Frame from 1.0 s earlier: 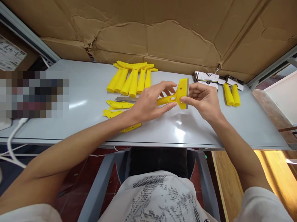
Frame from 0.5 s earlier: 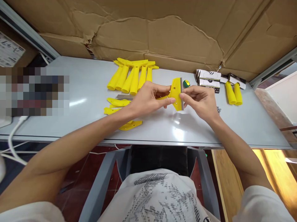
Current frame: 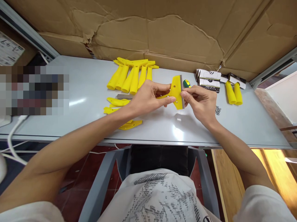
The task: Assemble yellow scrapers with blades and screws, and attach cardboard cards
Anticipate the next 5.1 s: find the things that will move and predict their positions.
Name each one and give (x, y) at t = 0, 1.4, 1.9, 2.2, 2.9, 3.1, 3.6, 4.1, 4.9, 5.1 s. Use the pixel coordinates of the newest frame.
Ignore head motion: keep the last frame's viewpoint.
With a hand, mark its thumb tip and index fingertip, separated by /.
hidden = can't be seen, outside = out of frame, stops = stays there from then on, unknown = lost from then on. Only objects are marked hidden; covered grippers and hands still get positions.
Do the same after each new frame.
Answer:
yellow scraper with blade: (172, 94) (144, 67) (149, 75) (147, 91) (142, 86) (139, 87) (140, 83) (151, 90) (151, 97) (152, 97)
left hand: (180, 100)/(176, 102) (151, 73)/(150, 66) (159, 79)/(152, 71) (170, 94)/(171, 92) (162, 91)/(166, 94) (158, 90)/(163, 92) (160, 85)/(163, 86) (166, 95)/(170, 97) (171, 108)/(172, 110) (173, 109)/(173, 109)
right hand: (180, 94)/(179, 95) (143, 127)/(134, 121) (145, 132)/(138, 131) (220, 101)/(216, 100) (212, 104)/(211, 104) (214, 111)/(211, 111) (226, 104)/(223, 102) (211, 96)/(216, 98) (178, 99)/(179, 97) (175, 99)/(179, 98)

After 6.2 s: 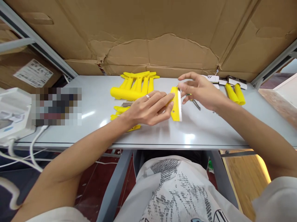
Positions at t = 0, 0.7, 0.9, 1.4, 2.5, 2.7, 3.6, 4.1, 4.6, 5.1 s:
yellow scraper with blade: (149, 99) (160, 101) (163, 103) (164, 110) (163, 118) (163, 118) (164, 115) (169, 105) (168, 107) (157, 107)
left hand: (167, 109)/(168, 111) (172, 91)/(165, 85) (178, 98)/(170, 92) (180, 105)/(175, 98) (183, 112)/(177, 107) (184, 112)/(177, 106) (186, 113)/(178, 106) (184, 114)/(177, 108) (179, 111)/(180, 107) (170, 111)/(174, 110)
right hand: (176, 86)/(181, 79) (222, 105)/(220, 102) (216, 108)/(214, 106) (215, 109)/(216, 108) (184, 115)/(184, 115) (180, 116)/(180, 116) (179, 120)/(184, 108) (179, 117)/(187, 113) (181, 109)/(181, 109) (195, 91)/(193, 92)

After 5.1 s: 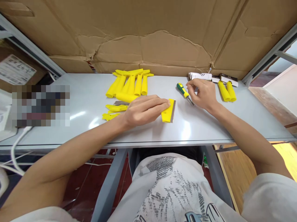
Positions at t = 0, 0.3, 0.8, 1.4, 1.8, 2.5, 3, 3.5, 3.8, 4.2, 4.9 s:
yellow scraper with blade: (149, 104) (147, 104) (150, 108) (151, 108) (151, 108) (154, 109) (152, 107) stops
green and yellow screwdriver: (185, 93) (185, 93) (200, 75) (185, 87) (182, 88) (168, 94) (159, 73) (155, 75) (150, 75) (153, 76) (158, 79)
left hand: (163, 107)/(167, 107) (160, 112)/(169, 115) (164, 117)/(172, 120) (167, 117)/(170, 120) (168, 117)/(170, 121) (170, 112)/(171, 115) (167, 107)/(170, 108) (166, 108)/(170, 109) stops
right hand: (188, 88)/(186, 89) (182, 90)/(183, 81) (195, 78)/(205, 53) (183, 87)/(199, 64) (185, 87)/(199, 67) (189, 87)/(194, 64) (173, 55)/(168, 46) (175, 50)/(176, 43) (177, 49)/(172, 43) (180, 47)/(168, 41) (179, 49)/(179, 45)

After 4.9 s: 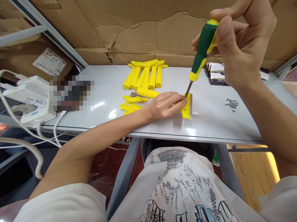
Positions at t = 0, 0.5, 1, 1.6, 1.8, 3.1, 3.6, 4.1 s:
yellow scraper with blade: (166, 98) (166, 99) (166, 99) (164, 97) (163, 96) (161, 94) (159, 90) (161, 90)
green and yellow screwdriver: (200, 55) (198, 53) (198, 58) (199, 61) (201, 60) hidden (260, 105) (244, 109)
left hand: (181, 102)/(186, 103) (182, 104)/(187, 105) (183, 105)/(185, 106) (182, 102)/(182, 105) (181, 101)/(180, 104) (177, 95)/(180, 99) (177, 91)/(182, 93) (178, 93)/(187, 91)
right hand: (218, 22)/(212, 20) (209, 33)/(199, 6) (208, 36)/(202, 18) (205, 45)/(197, 33) (196, 53)/(200, 37) unknown

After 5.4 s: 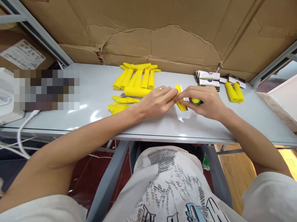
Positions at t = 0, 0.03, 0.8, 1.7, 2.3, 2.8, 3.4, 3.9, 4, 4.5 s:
yellow scraper with blade: (157, 94) (157, 94) (155, 92) (153, 86) (167, 116) (167, 119) (167, 117) (170, 110) (170, 109) (171, 112)
green and yellow screwdriver: (196, 101) (197, 100) (229, 86) (228, 80) (215, 81) (212, 83) (223, 76) (209, 100) (207, 100) (204, 100)
left hand: (176, 99)/(175, 100) (175, 99)/(175, 100) (167, 94)/(177, 97) (173, 87)/(176, 84) (189, 106)/(182, 103) (191, 110)/(183, 106) (193, 106)/(183, 105) (191, 102)/(184, 101) (191, 103)/(185, 102) (193, 106)/(185, 106)
right hand: (183, 101)/(178, 103) (183, 100)/(179, 103) (229, 61)/(227, 70) (238, 65)/(239, 63) (226, 68)/(231, 64) (221, 71)/(228, 66) (235, 63)/(236, 61) (194, 93)/(194, 88) (187, 100)/(190, 93) (183, 103)/(191, 100)

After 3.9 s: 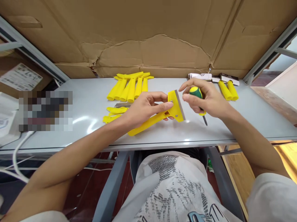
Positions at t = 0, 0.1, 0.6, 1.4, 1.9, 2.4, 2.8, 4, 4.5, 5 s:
yellow scraper with blade: (160, 116) (161, 115) (161, 118) (162, 109) (149, 102) (152, 104) (152, 104) (159, 106) stops
green and yellow screwdriver: (199, 102) (196, 102) (193, 103) (196, 99) (207, 79) (202, 85) (200, 85) hidden hidden (186, 74)
left hand: (179, 107)/(174, 106) (180, 107)/(175, 107) (182, 110)/(176, 111) (175, 103)/(170, 108) (168, 108)/(169, 106) (170, 112)/(173, 109) (169, 111)/(174, 110) (175, 112)/(172, 110) (174, 108)/(173, 107) (174, 108)/(173, 109)
right hand: (182, 97)/(183, 92) (176, 105)/(179, 97) (172, 108)/(182, 104) (188, 93)/(185, 84) (210, 63)/(218, 63) (204, 70)/(212, 67) (203, 73)/(208, 69) unknown

